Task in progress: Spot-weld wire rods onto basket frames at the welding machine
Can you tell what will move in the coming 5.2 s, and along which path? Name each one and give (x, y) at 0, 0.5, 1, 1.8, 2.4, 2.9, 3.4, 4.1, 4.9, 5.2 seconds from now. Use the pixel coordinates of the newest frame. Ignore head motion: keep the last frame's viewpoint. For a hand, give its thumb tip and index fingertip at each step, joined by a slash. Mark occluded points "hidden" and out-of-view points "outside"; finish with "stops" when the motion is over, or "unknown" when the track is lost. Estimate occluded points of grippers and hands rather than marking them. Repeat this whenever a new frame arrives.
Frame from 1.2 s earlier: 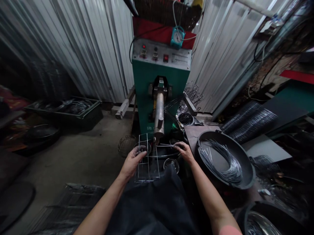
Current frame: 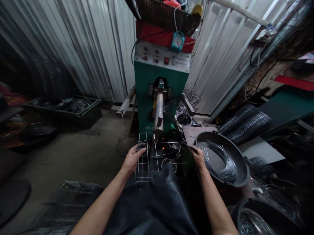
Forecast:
wire basket frame with arched handle: (150, 157) (151, 156) (151, 152) (151, 150) (151, 150) (150, 150) (137, 167) (138, 208) (144, 172) (137, 171)
left hand: (147, 148)/(146, 144) (148, 148)/(146, 144) (147, 147)/(145, 143) (147, 144)/(144, 142) (147, 141)/(144, 139) (147, 141)/(145, 139) (123, 165)/(121, 160) (117, 187)/(125, 189) (139, 195)/(133, 189) (127, 186)/(120, 182)
right hand: (188, 148)/(186, 146) (181, 153)/(178, 152) (167, 148)/(166, 147) (166, 143)/(164, 143) (166, 141)/(165, 142) (166, 141)/(165, 142) (173, 159)/(172, 149) (167, 228)/(160, 227) (158, 201)/(156, 202) (192, 165)/(191, 168)

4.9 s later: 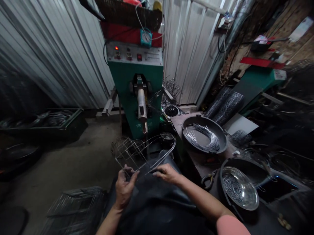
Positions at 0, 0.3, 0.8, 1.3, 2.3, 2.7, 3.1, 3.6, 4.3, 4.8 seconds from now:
wire basket frame with arched handle: (139, 155) (132, 155) (131, 156) (135, 155) (137, 155) (136, 150) (141, 145) (143, 143) (144, 143) (143, 140)
left hand: (138, 173)/(132, 170) (126, 166)/(119, 166) (120, 168)/(115, 167) (129, 154)/(124, 155) (130, 153)/(126, 153) (130, 148)/(127, 149) (135, 143)/(133, 140) (138, 139)/(137, 137) stops
right hand: (154, 173)/(154, 176) (178, 142)/(179, 145) (174, 140)/(172, 138) (159, 144)/(158, 144) (162, 150)/(161, 152) (158, 142)/(155, 143) (155, 134)/(153, 134) (156, 130)/(154, 131) (157, 131)/(156, 130) (154, 131)/(157, 133)

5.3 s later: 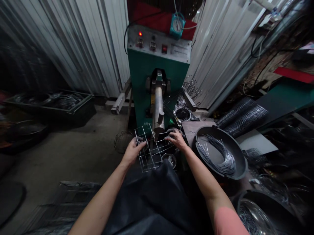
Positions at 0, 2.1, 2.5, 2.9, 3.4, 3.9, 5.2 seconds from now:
wire basket frame with arched handle: (151, 147) (167, 147) (169, 169) (172, 197) (148, 227) (144, 217) (153, 199)
right hand: (164, 136)/(168, 139) (184, 159)/(185, 156) (162, 170)/(165, 173) (176, 171)/(169, 158) (166, 150)/(168, 151) (164, 150)/(156, 142) (163, 144)/(159, 141)

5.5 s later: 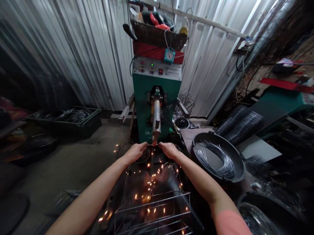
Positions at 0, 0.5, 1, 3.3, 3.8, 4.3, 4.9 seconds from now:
wire basket frame with arched handle: (153, 199) (153, 199) (152, 201) hidden hidden (137, 192) (140, 184)
short wire rod: hidden hidden hidden hidden hidden (228, 197) (161, 161)
right hand: (160, 147)/(158, 146) (160, 147)/(160, 147) (164, 146)/(164, 151) (242, 223)/(240, 223) unknown

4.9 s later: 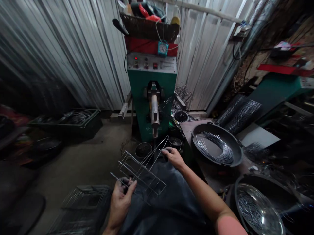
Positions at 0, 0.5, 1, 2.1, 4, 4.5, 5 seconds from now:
wire basket frame with arched handle: (144, 172) (144, 165) (143, 161) (141, 157) hidden hidden (146, 166)
short wire rod: (161, 151) (160, 145) (158, 140) hidden hidden hidden hidden
left hand: (136, 181)/(130, 181) (137, 171)/(132, 174) (138, 163)/(134, 165) (137, 158)/(133, 160) unknown
right hand: (161, 149)/(163, 156) (159, 143)/(161, 149) (157, 139)/(158, 144) (155, 156)/(152, 162) (237, 184)/(239, 184) unknown

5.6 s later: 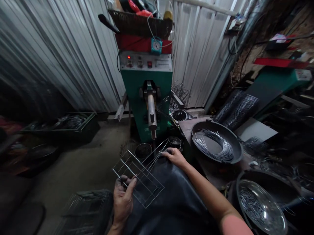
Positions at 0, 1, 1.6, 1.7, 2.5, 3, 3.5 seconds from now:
wire basket frame with arched handle: (140, 175) (140, 168) (137, 175) (137, 177) (140, 170) (140, 162) (139, 163)
short wire rod: (161, 153) (157, 145) (154, 150) (153, 152) (156, 146) (156, 142) (156, 140)
left hand: (134, 179)/(126, 178) (133, 170)/(128, 169) (126, 180)/(122, 179) (120, 179)/(112, 180) (153, 153)/(150, 152) (153, 148)/(151, 147) (153, 145)/(150, 146)
right hand: (161, 153)/(165, 157) (158, 144)/(158, 148) (155, 149)/(156, 155) (154, 150)/(155, 156) (157, 145)/(156, 150) (157, 140)/(157, 145) (157, 140)/(157, 144)

